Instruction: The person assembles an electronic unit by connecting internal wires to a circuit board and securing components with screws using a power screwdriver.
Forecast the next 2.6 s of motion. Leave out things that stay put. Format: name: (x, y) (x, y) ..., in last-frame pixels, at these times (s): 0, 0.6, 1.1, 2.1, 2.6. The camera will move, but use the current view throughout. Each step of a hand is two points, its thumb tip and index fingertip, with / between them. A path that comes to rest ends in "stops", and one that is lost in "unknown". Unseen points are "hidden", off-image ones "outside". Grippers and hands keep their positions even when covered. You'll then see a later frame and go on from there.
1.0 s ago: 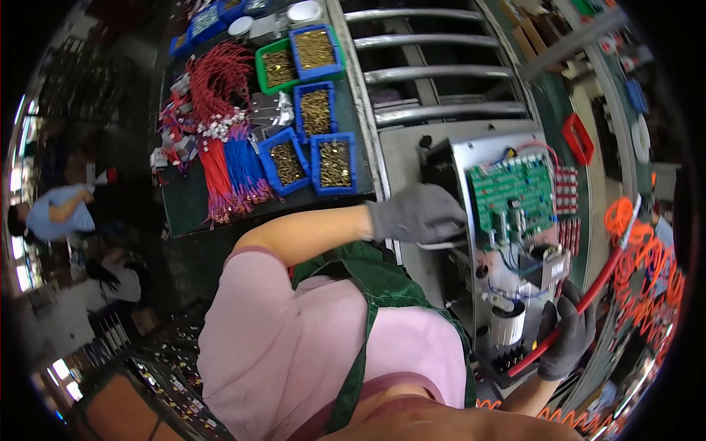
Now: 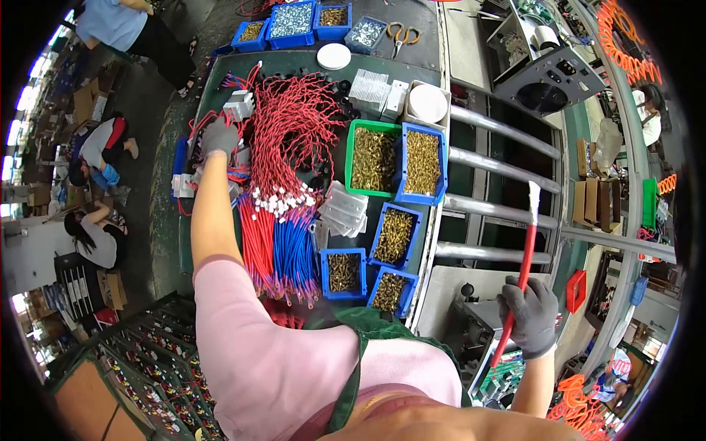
red-handled brush with white tip: (523, 276) (518, 263) (510, 255) (462, 106) (471, 113)
metal module with red wires and white switch block: (234, 111) (208, 126) (293, 240) (270, 229) (208, 226)
left hand: (225, 122)/(220, 121) (189, 122)/(198, 124) (289, 220)/(284, 230) (221, 221)/(231, 201) (186, 236)/(169, 216)
right hand: (506, 301)/(511, 290) (503, 283)/(505, 274) (497, 275)/(497, 268) (449, 96)/(445, 104) (468, 103)/(463, 107)

